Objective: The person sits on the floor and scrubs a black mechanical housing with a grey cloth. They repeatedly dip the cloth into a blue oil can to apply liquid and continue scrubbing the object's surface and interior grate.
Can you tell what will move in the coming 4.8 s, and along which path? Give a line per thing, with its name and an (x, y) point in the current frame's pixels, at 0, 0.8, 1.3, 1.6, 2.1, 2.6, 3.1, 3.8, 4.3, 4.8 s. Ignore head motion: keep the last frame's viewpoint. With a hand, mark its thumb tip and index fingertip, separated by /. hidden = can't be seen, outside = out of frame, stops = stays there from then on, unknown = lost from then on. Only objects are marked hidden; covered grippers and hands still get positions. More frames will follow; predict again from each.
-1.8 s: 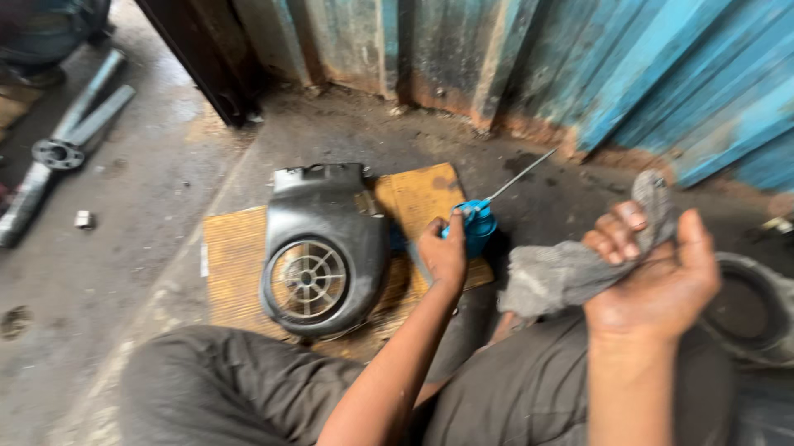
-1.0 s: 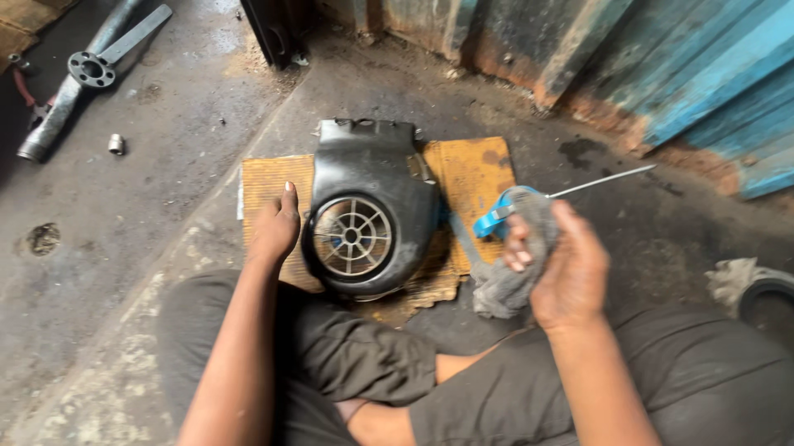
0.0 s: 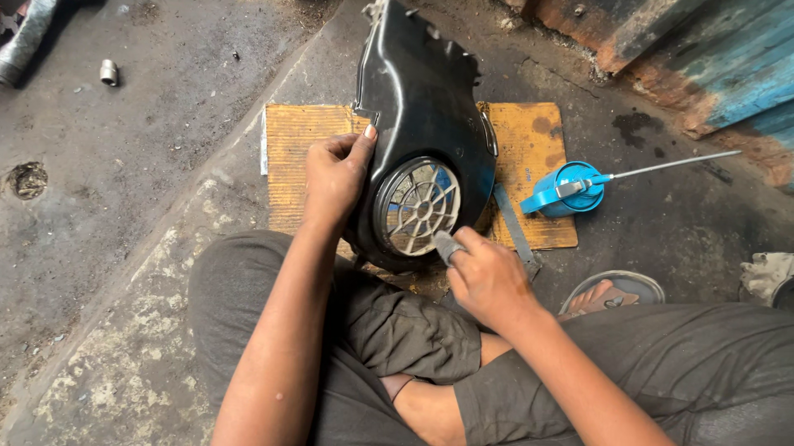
black fan housing with round grate: (419, 142) (425, 146) (444, 146) (444, 147) (448, 145) (447, 140) (449, 138) (442, 122) stops
grey cloth: (449, 250) (456, 240) (452, 262) (458, 254) (458, 253) (457, 270) (460, 249) (460, 256) (468, 239) (459, 250)
left hand: (372, 131)/(377, 143) (383, 134)/(386, 145) (400, 137)/(397, 126) (402, 142)/(398, 131) (405, 137)/(403, 128) (402, 137)/(400, 127) (407, 136)/(405, 128) (397, 127)/(391, 118) stops
right hand: (450, 269)/(457, 265) (462, 260)/(467, 252) (448, 269)/(448, 272) (466, 273)/(473, 265) (459, 275)/(465, 266) (456, 266)/(464, 264) (463, 272)/(469, 265) (454, 251)/(448, 247) (472, 254)/(475, 246) (460, 258)/(469, 259)

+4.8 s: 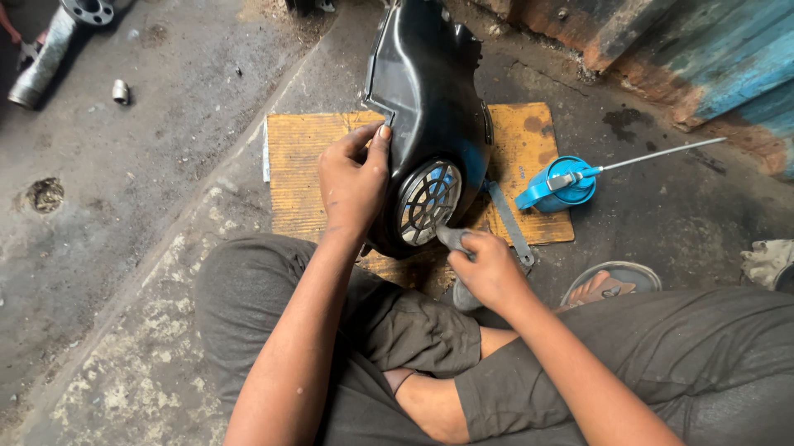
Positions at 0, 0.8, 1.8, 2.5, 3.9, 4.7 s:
black fan housing with round grate: (429, 126) (440, 121) (449, 106) (456, 98) (421, 99) (415, 101)
grey cloth: (455, 248) (452, 256) (446, 237) (442, 257) (438, 230) (429, 222)
left hand: (384, 131)/(381, 124) (393, 139)/(389, 129) (402, 147)/(398, 133) (402, 141)/(400, 126) (367, 128)/(370, 129) (360, 127)/(368, 128)
right hand: (457, 256)/(466, 256) (446, 254)/(448, 261) (455, 250)/(455, 241) (439, 260)/(440, 262) (441, 248)/(446, 242) (433, 244)/(433, 233)

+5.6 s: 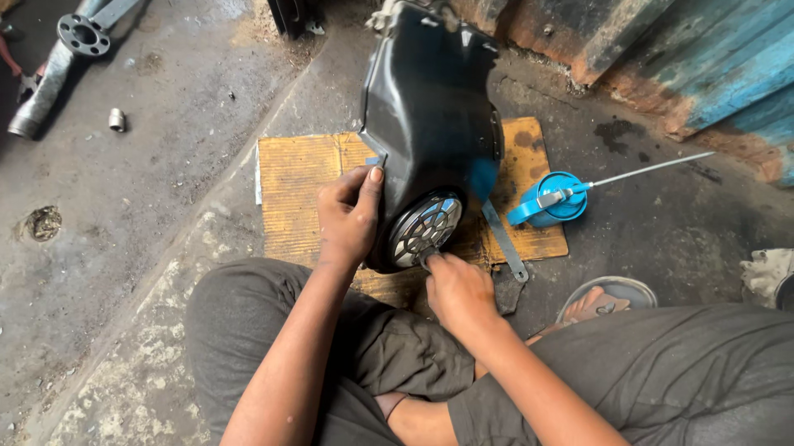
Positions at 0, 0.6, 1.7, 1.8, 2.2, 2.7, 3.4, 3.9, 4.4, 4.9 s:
black fan housing with round grate: (432, 139) (446, 142) (438, 132) (444, 127) (440, 132) (398, 138) (405, 145) (353, 165) (390, 174) (390, 174)
grey cloth: (429, 259) (436, 267) (436, 257) (448, 311) (448, 313) (482, 304) (501, 316) (521, 287) (598, 277) (753, 331)
blue oil can with long spout: (556, 199) (556, 199) (556, 199) (556, 199) (556, 199) (556, 199) (556, 199) (556, 199) (556, 199) (568, 217)
left hand: (377, 173)/(381, 173) (387, 173)/(390, 174) (394, 157)/(395, 156) (404, 161)/(402, 165) (400, 161)/(401, 166) (348, 152)/(355, 161) (353, 156)/(359, 163) (309, 182)/(330, 188) (435, 246)/(433, 221) (547, 212)/(510, 203)
right hand: (432, 279)/(432, 266) (443, 294)/(443, 283) (437, 278)/(443, 273) (434, 264)/(440, 257) (443, 270)/(447, 264) (483, 270)/(484, 272) (514, 252)/(520, 265) (553, 223)/(546, 233) (659, 201)/(642, 200) outside

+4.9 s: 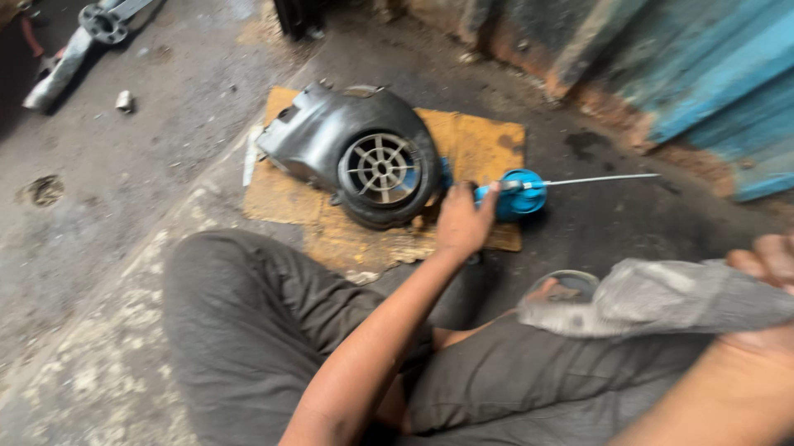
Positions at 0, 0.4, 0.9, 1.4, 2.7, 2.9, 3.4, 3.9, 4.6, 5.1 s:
black fan housing with round grate: (356, 152) (356, 152) (356, 152) (356, 152) (356, 152) (356, 152) (365, 156) (352, 147) (344, 109) (349, 104)
grey cloth: (670, 297) (700, 280) (583, 247) (570, 251) (598, 270) (594, 267) (556, 260) (451, 250) (433, 252) (423, 259)
blue oil can with long spout: (519, 196) (534, 201) (470, 191) (438, 184) (517, 207) (521, 211) stops
left hand: (498, 187)/(470, 183) (490, 153)/(480, 184) (394, 143)/(403, 157) (381, 141)/(387, 167) (499, 191)/(493, 210) (506, 199)/(489, 195) (299, 158)/(320, 173) (297, 166)/(322, 166) (298, 128)/(326, 154) (305, 131)/(329, 160)
right hand: outside outside (665, 176)/(633, 199) (653, 177)/(624, 193) (693, 197)/(669, 211) (690, 200)/(662, 204) (621, 184)/(596, 196) (478, 189)/(474, 205) (450, 205)/(437, 214) (436, 209)/(429, 220)

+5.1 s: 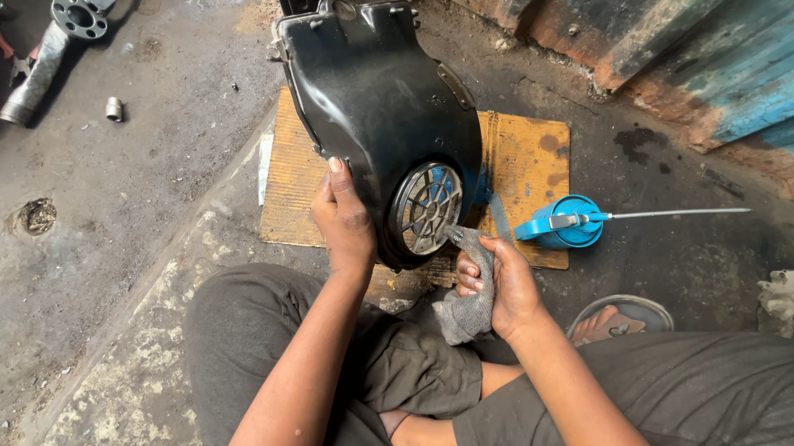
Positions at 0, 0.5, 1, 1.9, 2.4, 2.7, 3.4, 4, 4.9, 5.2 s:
black fan housing with round grate: (387, 130) (401, 135) (412, 125) (427, 125) (416, 132) (425, 156) (368, 164) (377, 142) (384, 142) (391, 143)
grey cloth: (471, 297) (436, 286) (428, 297) (436, 268) (433, 272) (443, 285) (450, 257) (480, 284) (442, 293) (463, 253)
left hand: (333, 162)/(361, 191) (349, 165)/(367, 185) (329, 174)/(368, 186) (332, 167)/(370, 185) (276, 144)/(334, 172) (211, 83)/(256, 49) (240, 140)/(239, 168) (263, 150)/(271, 166) (268, 171)/(268, 182) (277, 175)/(275, 182)
right hand: (484, 238)/(477, 251) (430, 270)/(437, 285) (425, 283)/(430, 296) (433, 283)/(440, 289) (435, 299)/(444, 293) (443, 303)/(450, 299) (448, 276)/(455, 275) (499, 234)/(493, 241) (451, 265)/(452, 272) (455, 270)/(458, 273)

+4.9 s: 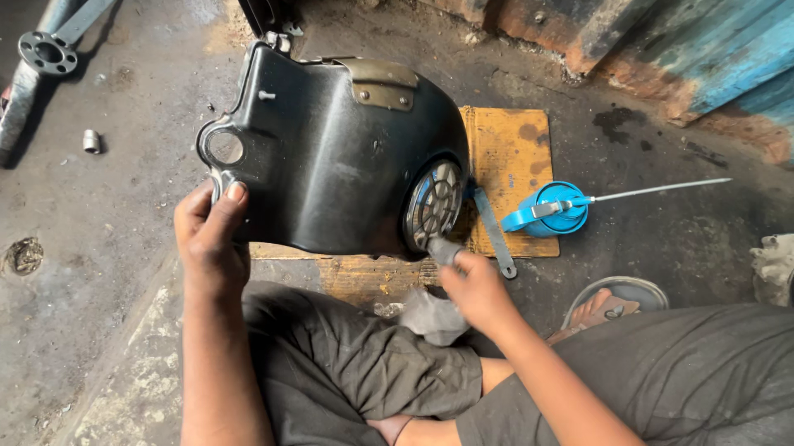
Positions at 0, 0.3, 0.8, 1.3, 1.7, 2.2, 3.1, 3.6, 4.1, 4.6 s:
black fan housing with round grate: (345, 159) (351, 160) (357, 161) (354, 151) (356, 157) (344, 142) (369, 184) (363, 210) (411, 160) (409, 162)
grey cloth: (437, 297) (454, 255) (460, 310) (431, 300) (444, 311) (437, 287) (436, 293) (438, 296) (463, 283) (465, 275)
left hand: (242, 194)/(244, 205) (252, 198)/(251, 204) (258, 201)/(260, 203) (252, 192)/(252, 219) (242, 186)/(238, 224) (243, 189)/(241, 228) (246, 217)/(203, 140) (326, 140)/(292, 158) (298, 104)/(312, 164) (295, 139)/(298, 142)
right hand: (443, 268)/(445, 275) (447, 272)/(451, 275) (453, 276)/(459, 284) (430, 260)/(429, 274) (435, 266)/(433, 275) (427, 254)/(424, 264) (433, 266)/(437, 258) (436, 269)/(437, 262) (469, 240)/(466, 228) (464, 243)/(467, 230)

